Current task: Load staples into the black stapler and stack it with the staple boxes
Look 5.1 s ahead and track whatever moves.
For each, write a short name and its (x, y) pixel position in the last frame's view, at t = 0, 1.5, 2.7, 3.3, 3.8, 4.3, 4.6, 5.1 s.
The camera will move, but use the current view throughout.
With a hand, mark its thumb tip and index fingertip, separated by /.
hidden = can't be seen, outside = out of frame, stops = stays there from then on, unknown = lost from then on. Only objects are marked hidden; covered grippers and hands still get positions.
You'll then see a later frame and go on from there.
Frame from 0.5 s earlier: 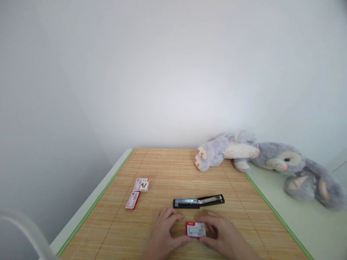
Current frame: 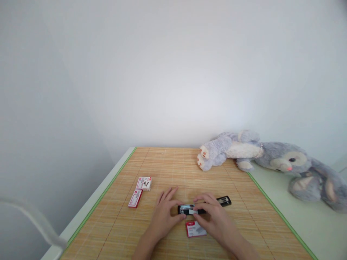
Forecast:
black stapler: (202, 207) (207, 213) (195, 201) (199, 208) stops
red and white staple box with grey picture: (196, 229) (196, 229) (202, 233) (192, 215) (193, 216) (193, 216) hidden hidden
red-bordered white staple box: (135, 199) (135, 199) (135, 199) (135, 199) (136, 196) (186, 211) (191, 212) (194, 213)
left hand: (185, 217)/(185, 205) (187, 223)/(187, 211) (192, 251)/(214, 233) (191, 231)/(196, 206) (144, 194)/(139, 189) (188, 206)/(183, 202) (195, 226)/(188, 197) (159, 191)/(160, 181)
right hand: (197, 216)/(194, 215) (228, 218)/(222, 206) (195, 205)/(200, 205) (200, 210)/(199, 209) (207, 209)/(204, 203) stops

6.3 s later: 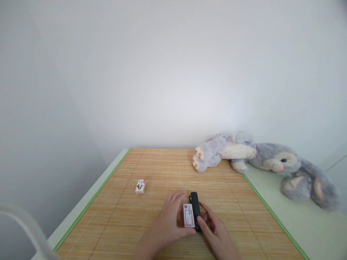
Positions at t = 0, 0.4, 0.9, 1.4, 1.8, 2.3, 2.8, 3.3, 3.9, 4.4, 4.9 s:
black stapler: (196, 211) (195, 212) (196, 212) (199, 212) (236, 209) (243, 208) stops
red-bordered white staple box: (188, 215) (187, 217) (188, 218) (192, 215) (230, 212) (238, 214) stops
small white box with stapler picture: (140, 186) (146, 189) (186, 199) (189, 199) (223, 197) (230, 197) stops
left hand: (191, 228)/(188, 195) (147, 183)/(146, 181) (184, 193)/(185, 192) (192, 212)/(184, 196) (230, 212)/(216, 194) (232, 223)/(230, 194) (232, 223)/(233, 199) (187, 219)/(187, 201) (183, 218)/(178, 196) unknown
right hand: (199, 217)/(198, 204) (194, 239)/(196, 202) (193, 233)/(191, 206) (200, 232)/(194, 205) (240, 229)/(230, 210) (248, 232)/(237, 210) (248, 230)/(238, 210) (240, 232)/(231, 212) (190, 218)/(197, 198) unknown

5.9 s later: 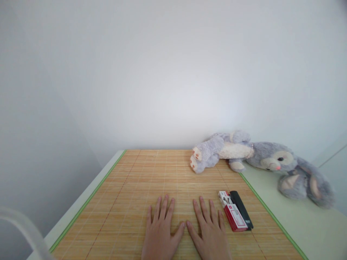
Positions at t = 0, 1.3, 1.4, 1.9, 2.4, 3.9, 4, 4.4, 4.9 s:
black stapler: (241, 209) (241, 209) (241, 209) (241, 209) (241, 209) (242, 210) (237, 210) (189, 212) (207, 212)
red-bordered white staple box: (237, 217) (237, 217) (237, 217) (237, 217) (237, 217) hidden (235, 216) (181, 218) (174, 215)
small white box with stapler picture: (226, 198) (226, 198) (226, 198) (226, 198) (226, 198) hidden (224, 198) (181, 199) (184, 198)
right hand: (189, 222)/(195, 201) (190, 222)/(195, 201) (190, 222)/(195, 201) (190, 222)/(195, 201) (190, 222)/(195, 201) (244, 197)/(240, 189) (238, 200)/(234, 192) (189, 208)/(188, 195) (205, 210)/(206, 197)

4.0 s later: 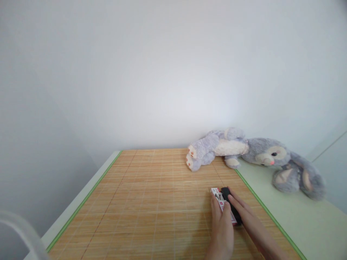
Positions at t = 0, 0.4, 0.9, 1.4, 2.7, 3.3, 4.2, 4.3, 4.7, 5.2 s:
black stapler: (232, 206) (184, 210) (202, 209) (202, 209) (202, 229) (178, 218) (190, 218) stops
red and white staple box with grey picture: (227, 220) (227, 220) (227, 220) (227, 220) (167, 244) (172, 243) (180, 242) (185, 241) (189, 244) (188, 243)
red-bordered white staple box: hidden hidden (168, 219) (151, 194) stops
red-bordered white staple box: (228, 212) (175, 216) (167, 214) (143, 221) (119, 241) stops
small white box with stapler picture: (217, 195) (173, 197) stops
left hand: (227, 202)/(214, 193) (176, 201)/(176, 194) (171, 215)/(166, 195) (149, 218)/(147, 204) (166, 254)/(179, 231) (163, 249)/(171, 223) (174, 255)/(181, 230) (177, 259)/(182, 227) outside/(178, 241) outside/(167, 229)
right hand: (231, 196)/(228, 189) (183, 206)/(184, 194) (200, 207)/(201, 195) (200, 209)/(201, 195) (203, 236)/(196, 220) (185, 216)/(181, 203) unknown

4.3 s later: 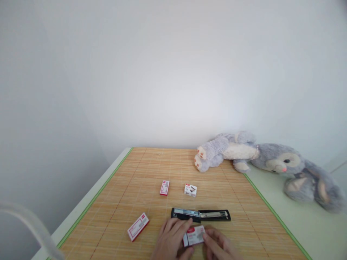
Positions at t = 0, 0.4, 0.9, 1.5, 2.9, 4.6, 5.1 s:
black stapler: (200, 215) (200, 215) (200, 215) (201, 214) (200, 214) (185, 212) (193, 212)
red and white staple box with grey picture: (195, 235) (198, 239) (197, 238) (197, 238) (196, 239) (178, 239) (146, 234)
left hand: (186, 251)/(191, 223) (185, 254)/(187, 235) (176, 252)/(177, 223) (180, 251)/(179, 223) (185, 252)/(186, 234) (175, 245)/(172, 233) (146, 237)/(144, 219)
right hand: (204, 233)/(202, 238) (204, 232)/(206, 246) (194, 220)/(192, 218) (177, 210)/(176, 213) (204, 251)/(198, 241) (184, 215)/(181, 210) (193, 214)/(190, 209)

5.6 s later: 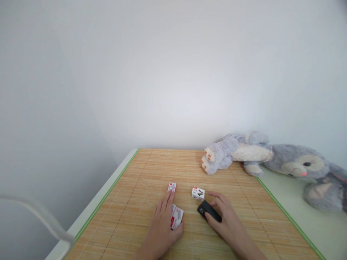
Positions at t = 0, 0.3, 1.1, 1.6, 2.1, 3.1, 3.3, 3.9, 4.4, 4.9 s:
black stapler: (210, 213) (218, 212) (190, 202) (167, 207) (154, 197) stops
red and white staple box with grey picture: (177, 218) (180, 216) (176, 219) (158, 212) hidden hidden hidden (145, 200) stops
red-bordered white staple box: (171, 189) (173, 190) (170, 194) (152, 193) (144, 185) stops
red-bordered white staple box: (172, 213) (174, 210) (168, 210) (149, 208) (140, 196) hidden hidden (138, 199) stops
small white box with stapler picture: (198, 193) (198, 193) (178, 198) (159, 193) (150, 186) stops
left hand: (176, 222)/(175, 192) (179, 219)/(176, 194) (175, 220)/(177, 197) (159, 211)/(158, 194) (146, 198)/(149, 185) (145, 199)/(148, 186) (144, 199)/(147, 186) (185, 222)/(187, 205) (196, 221)/(191, 199) unknown
right hand: (209, 213)/(210, 211) (214, 201)/(216, 202) (190, 199)/(186, 192) (172, 231)/(169, 198) (158, 216)/(158, 193) (159, 214)/(158, 192) (160, 214)/(158, 192) (196, 217)/(196, 195) (203, 222)/(206, 202) (204, 222)/(207, 202)

